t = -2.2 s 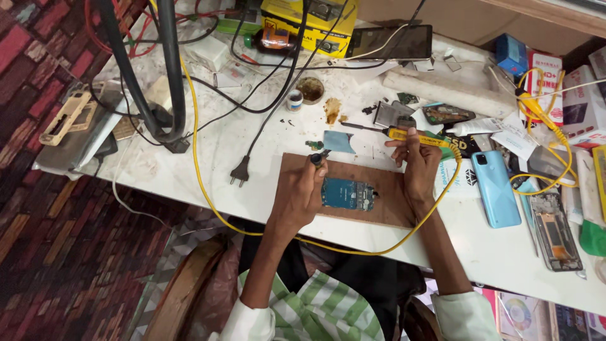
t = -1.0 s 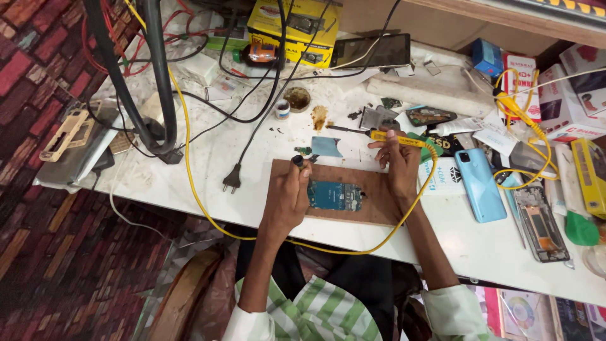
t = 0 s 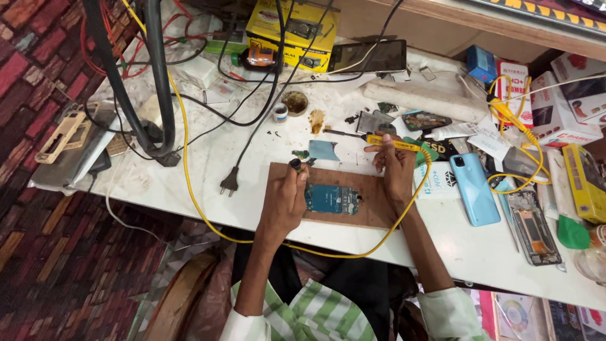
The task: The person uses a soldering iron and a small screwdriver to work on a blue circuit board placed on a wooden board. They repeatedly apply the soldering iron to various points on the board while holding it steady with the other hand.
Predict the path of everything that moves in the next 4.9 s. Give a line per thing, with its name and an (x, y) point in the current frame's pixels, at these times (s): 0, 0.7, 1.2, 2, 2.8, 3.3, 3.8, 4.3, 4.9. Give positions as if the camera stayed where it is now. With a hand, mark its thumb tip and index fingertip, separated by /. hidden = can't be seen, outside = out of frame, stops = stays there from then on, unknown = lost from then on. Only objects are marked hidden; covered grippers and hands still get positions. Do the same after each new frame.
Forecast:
yellow soldering iron: (376, 140) (376, 139) (420, 156) (426, 248) (414, 249) (412, 250) (411, 248) (441, 252) (431, 250)
left hand: (303, 172)/(307, 168) (304, 174)/(309, 171) (306, 173)/(310, 169) (305, 172)/(307, 172) (302, 176)/(305, 177) (301, 176)/(304, 176) (300, 177)/(304, 179) (298, 177)/(300, 179) (297, 178)/(299, 179)
right hand: (389, 135)/(375, 134) (387, 134)/(375, 131) (445, 155)/(422, 152) (453, 248)/(430, 251) (436, 250)/(416, 246) (431, 250)/(413, 246) (431, 249)/(413, 246) (465, 265)/(440, 248) (448, 261)/(433, 244)

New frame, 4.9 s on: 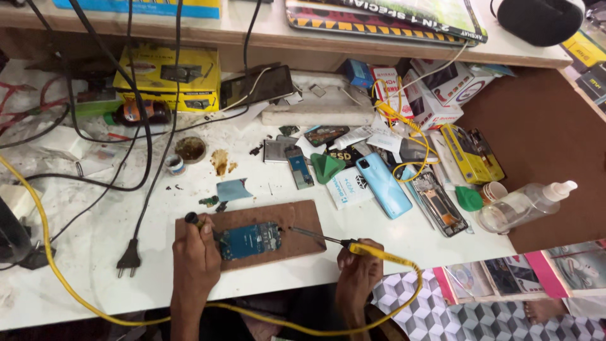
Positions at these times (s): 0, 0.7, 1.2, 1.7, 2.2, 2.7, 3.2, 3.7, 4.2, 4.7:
left hand: (207, 226)/(211, 225) (214, 225)/(217, 222) (216, 224)/(221, 222) (217, 222)/(221, 221) (216, 221)/(222, 222) (216, 220)/(221, 217) (218, 221)/(220, 219) (216, 218)/(221, 215) (216, 220)/(219, 218) (213, 218)/(216, 219)
right hand: (376, 253)/(360, 241) (378, 237)/(366, 241) (368, 238)/(353, 246) (371, 245)/(356, 250) (369, 242)/(353, 248) (372, 241)/(356, 246) (374, 242)/(360, 248) (377, 243)/(360, 245) (379, 239)/(364, 245) (369, 235)/(353, 244)

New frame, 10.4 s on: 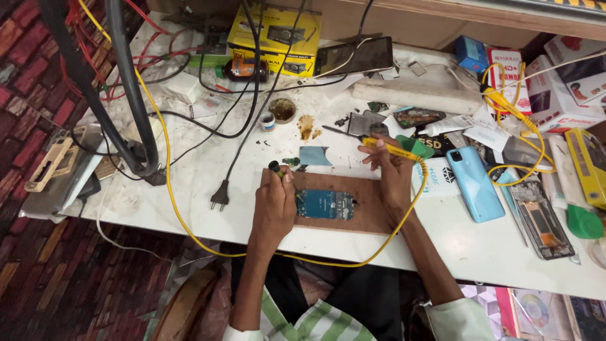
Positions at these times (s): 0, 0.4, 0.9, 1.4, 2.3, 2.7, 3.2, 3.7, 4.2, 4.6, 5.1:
yellow soldering iron: (372, 143) (365, 144) (362, 145) (359, 144) (364, 144) (363, 140) (361, 142) (364, 141) (363, 142) stops
right hand: (379, 140)/(370, 137) (370, 142)/(363, 138) (371, 141)/(362, 141) (367, 142)/(359, 141) (373, 138)/(364, 139) (371, 139)/(364, 134) (368, 139)/(361, 136) (373, 139)/(364, 136) (372, 139)/(363, 135) (372, 142)/(364, 136) (369, 145)/(361, 139)

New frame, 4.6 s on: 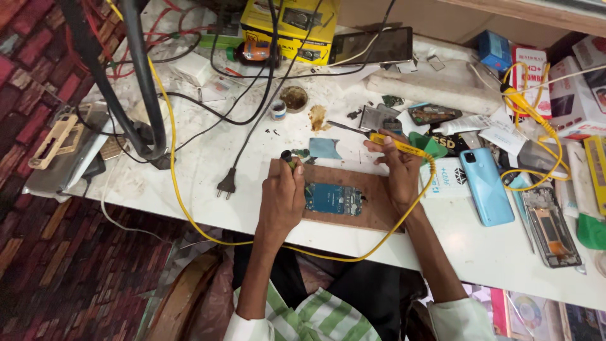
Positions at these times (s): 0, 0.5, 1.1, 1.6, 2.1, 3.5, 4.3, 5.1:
yellow soldering iron: (378, 138) (375, 140) (378, 136) (394, 132) (457, 240) (430, 250) (426, 248) (425, 247)
right hand: (387, 138)/(378, 131) (384, 141)/(375, 133) (386, 136)/(378, 128) (412, 134)/(395, 124) (499, 248)/(462, 237) (464, 254)/(438, 251) (458, 251)/(434, 246) (457, 251)/(437, 248)

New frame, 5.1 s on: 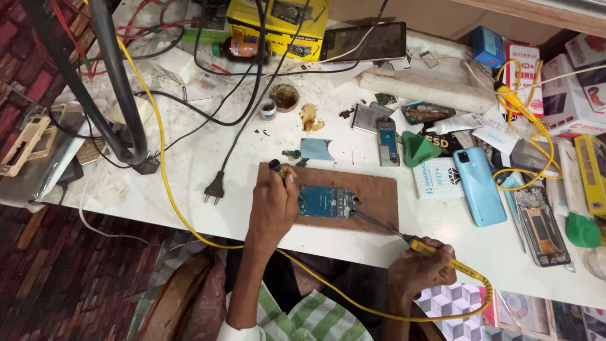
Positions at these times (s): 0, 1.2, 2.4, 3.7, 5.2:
yellow soldering iron: (420, 247) (417, 248) (443, 248) (419, 253) (435, 244)
right hand: (452, 250)/(432, 248) (447, 250)/(425, 248) (463, 253)/(444, 248) (435, 253)/(421, 249) (452, 247)/(432, 241)

